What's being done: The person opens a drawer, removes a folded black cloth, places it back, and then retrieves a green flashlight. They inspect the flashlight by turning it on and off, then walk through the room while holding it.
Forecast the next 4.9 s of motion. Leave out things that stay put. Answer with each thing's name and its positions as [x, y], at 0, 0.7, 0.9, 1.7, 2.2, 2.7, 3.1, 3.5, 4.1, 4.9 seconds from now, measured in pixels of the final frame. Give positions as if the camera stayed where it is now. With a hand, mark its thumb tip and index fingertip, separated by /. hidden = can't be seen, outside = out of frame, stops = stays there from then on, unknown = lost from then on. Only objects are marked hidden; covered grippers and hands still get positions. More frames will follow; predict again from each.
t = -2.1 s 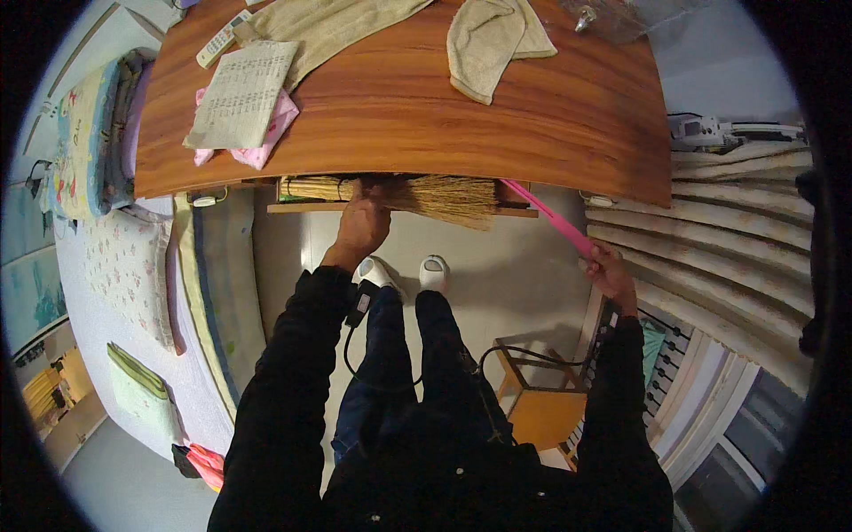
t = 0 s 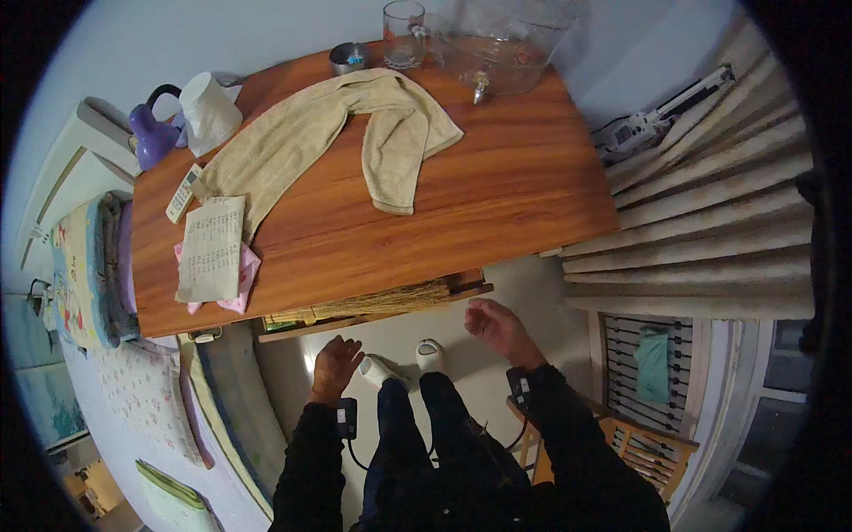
wide wooden sliding tray: [379, 311] [374, 291] [373, 289] [366, 285] stops
deep wooden drawer: hidden hidden [537, 254] [537, 254] [536, 249] [547, 279] [547, 291] [548, 290] [550, 293] [539, 300]
white plastic bag of small items: hidden hidden hidden hidden hidden [570, 269] [570, 269] [570, 269] [583, 284] [594, 294]
left hand: [336, 338]/[344, 336] [326, 290]/[336, 288] [331, 287]/[340, 288] [303, 440]/[304, 442] [386, 442]/[386, 436] [417, 400]/[415, 395] [517, 351]/[519, 338] [559, 325]/[555, 295] [551, 306]/[563, 274] [563, 282]/[564, 274]
right hand: [491, 307]/[478, 304] [500, 335]/[488, 333] [505, 340]/[494, 339] [554, 265]/[548, 270] [546, 244]/[538, 245] [559, 311]/[552, 315] [563, 336]/[553, 328] [563, 337]/[552, 328] [565, 348]/[552, 336] [558, 350]/[546, 339]

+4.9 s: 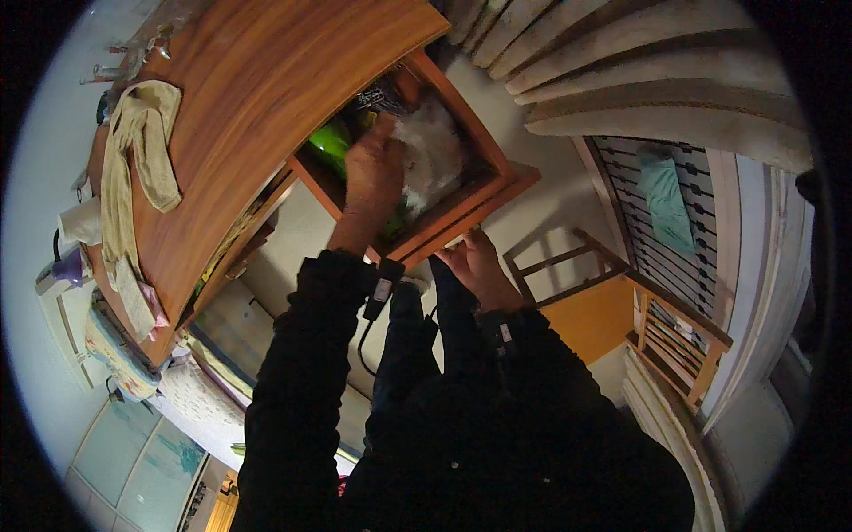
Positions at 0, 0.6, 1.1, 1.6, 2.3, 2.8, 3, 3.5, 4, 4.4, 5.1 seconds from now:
green flashlight: [339, 157] [339, 157] [339, 157] [339, 157] [339, 157] [339, 160] [353, 164] [394, 138] [392, 140] [393, 138] [442, 183]
white plastic bag of small items: [426, 153] [422, 149] [405, 145] [387, 134] [378, 135] [367, 159] [367, 159] [367, 159] [367, 159] [367, 159] [443, 127]
left hand: [400, 144]/[402, 130] [394, 117]/[387, 106] [375, 112]/[369, 106] [450, 201]/[449, 172] [440, 170]/[436, 155] [403, 196]/[370, 169] [401, 185]/[360, 172] [433, 182]/[399, 179] [463, 173]/[452, 157] [467, 182]/[466, 147] [381, 124]/[377, 95]

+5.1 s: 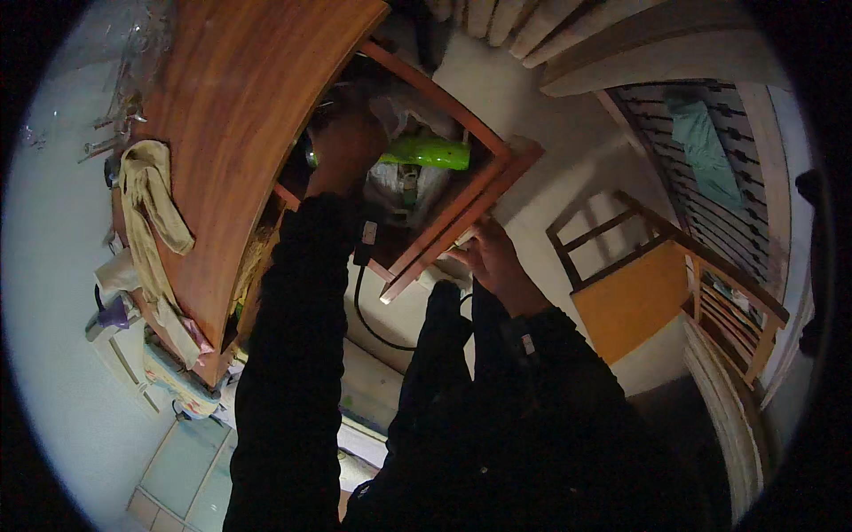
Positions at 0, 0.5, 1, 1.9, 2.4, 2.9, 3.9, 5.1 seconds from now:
white plastic bag of small items: [406, 120] [429, 141] [427, 149] stops
left hand: [367, 125]/[357, 95] [409, 168]/[394, 147] [370, 89]/[342, 70] [381, 142]/[356, 120] [359, 111]/[337, 89] [379, 95]/[362, 74] [376, 127]/[379, 93] [364, 220]/[366, 203]
right hand: [473, 218]/[460, 210] [485, 226]/[474, 217] [481, 226]/[471, 224] [493, 244]/[484, 231] [498, 244]/[484, 231] [499, 245]/[486, 233] [495, 245]/[484, 232] [496, 247]/[487, 226]

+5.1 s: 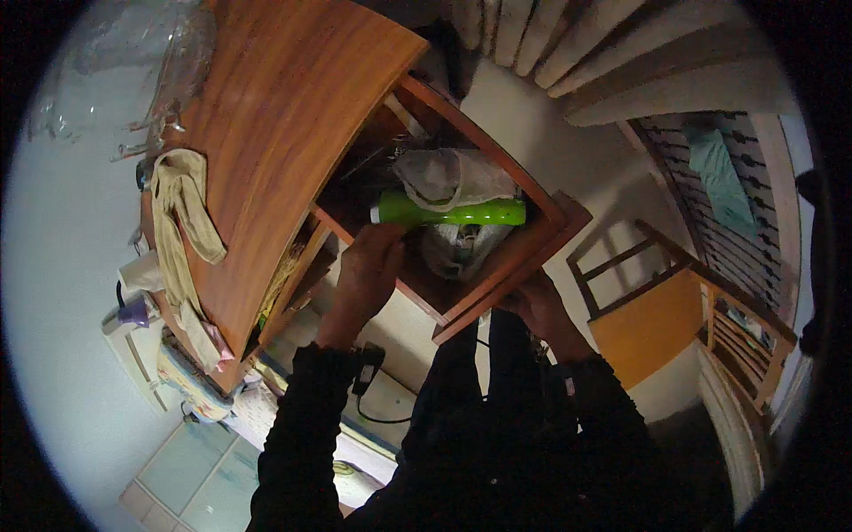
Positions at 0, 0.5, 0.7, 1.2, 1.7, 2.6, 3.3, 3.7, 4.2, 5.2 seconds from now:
deep wooden drawer: [442, 210] [442, 206] [441, 209] [452, 215] [451, 216] [453, 213] [449, 213] [451, 213] [461, 204] [452, 197]
clear plastic tray: hidden hidden hidden hidden [386, 159] [384, 166] [397, 206] [411, 240] [281, 213] [276, 184]
orange plastic spoon: hidden hidden hidden hidden hidden hidden [372, 198] [382, 213] [255, 218] [251, 195]
blue binder clip: hidden hidden hidden hidden hidden hidden hidden [390, 289] [283, 259] [280, 226]
small yellowish block: hidden hidden hidden hidden hidden hidden [400, 155] [423, 170] [260, 167] [252, 150]
small yellow spotted trinket: hidden hidden hidden hidden hidden hidden hidden [394, 165] [244, 178] [237, 160]
bunch of small metal keys: hidden hidden hidden hidden hidden hidden hidden [434, 211] [280, 184] [274, 162]
left hand: [397, 245]/[400, 230] [380, 320]/[381, 311] [386, 311]/[389, 299] [437, 189]/[410, 162] [399, 186]/[380, 164] [393, 202]/[392, 189] [391, 275]/[400, 260] [410, 333]/[419, 320] [322, 286]/[321, 271] [283, 256]/[313, 245]
right hand: [520, 276]/[511, 256] [521, 268]/[508, 250] [527, 274]/[514, 254] [540, 285]/[530, 268] [536, 288]/[527, 266] [529, 295]/[522, 271] [535, 284]/[526, 263] [532, 280]/[523, 262] [538, 271]/[529, 262] [532, 254]/[520, 247]

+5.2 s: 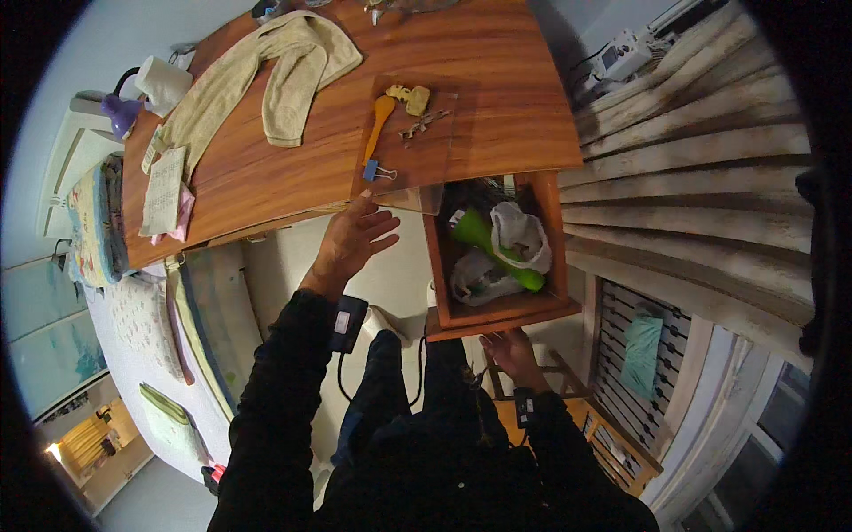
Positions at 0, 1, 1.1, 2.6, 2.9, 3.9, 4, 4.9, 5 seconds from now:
deep wooden drawer: [499, 253] [506, 270] [506, 270] [506, 270] [506, 270] [492, 257] [490, 256] [495, 256] [495, 252]
clear plastic tray: [406, 140] [462, 177] [466, 178] [483, 256] [490, 250] [387, 121] [379, 121] stops
orange plastic spoon: [378, 126] [431, 198] [434, 204] hidden hidden hidden hidden [474, 259] [474, 259]
blue binder clip: [375, 170] [416, 221] [420, 223] hidden hidden hidden hidden hidden hidden
small yellowish block: [418, 100] [485, 178] [489, 187] hidden hidden hidden hidden hidden hidden
small yellow spotted trinket: [398, 93] [448, 170] [445, 177] hidden hidden hidden hidden hidden hidden
bunch of small metal keys: [423, 125] [471, 216] [468, 227] hidden hidden hidden hidden [490, 271] [490, 271]
left hand: [364, 195]/[381, 206] [399, 229]/[413, 213] [399, 230]/[413, 213] [480, 227]/[481, 188] [475, 206]/[477, 180] [360, 170]/[370, 175] [365, 194]/[371, 193] [407, 309]/[422, 313] [410, 309]/[424, 311]
right hand: [510, 324]/[500, 315] [554, 259]/[530, 237] [552, 256]/[530, 234] [519, 292]/[537, 258] [523, 287]/[545, 252] [545, 299]/[552, 280] [559, 294]/[571, 277] [564, 281]/[557, 279] [569, 279]/[555, 277]

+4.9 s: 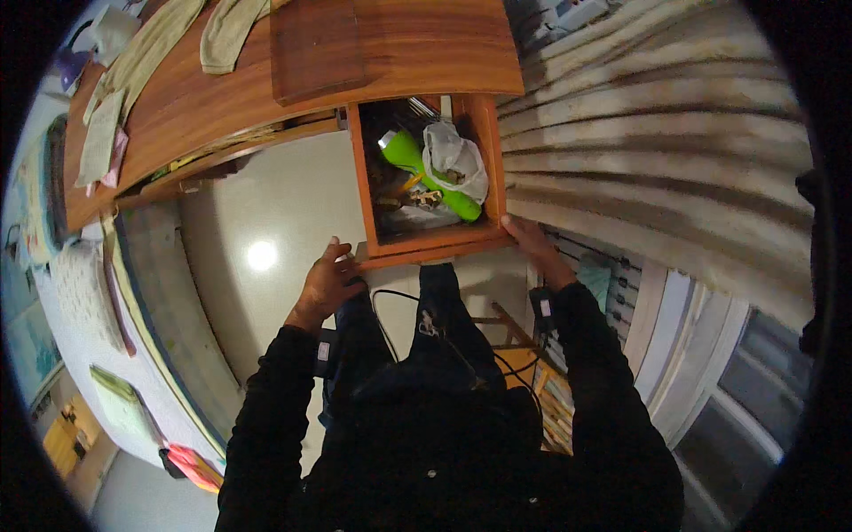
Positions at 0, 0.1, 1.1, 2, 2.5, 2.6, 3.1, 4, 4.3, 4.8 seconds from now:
deep wooden drawer: [429, 182] [429, 179] [421, 165] [428, 162] [428, 159] [427, 158] [430, 158] [423, 164] [421, 160] [429, 160]
cream plastic spatula: [446, 109] [446, 109] [446, 109] [446, 109] [434, 82] [428, 85] [414, 82] [368, 16] [313, 9] [313, 9]
left hand: [335, 242]/[353, 250] [340, 243]/[355, 248] [348, 255]/[375, 243] [356, 253]/[376, 247] stops
right hand: [505, 218]/[497, 218] [510, 215]/[495, 215] [501, 223]/[486, 224] [410, 164]/[407, 143] [429, 110]/[443, 102] [427, 113]/[443, 107] [433, 108]/[432, 97] [377, 26]/[371, 19] outside [416, 182]/[405, 136]

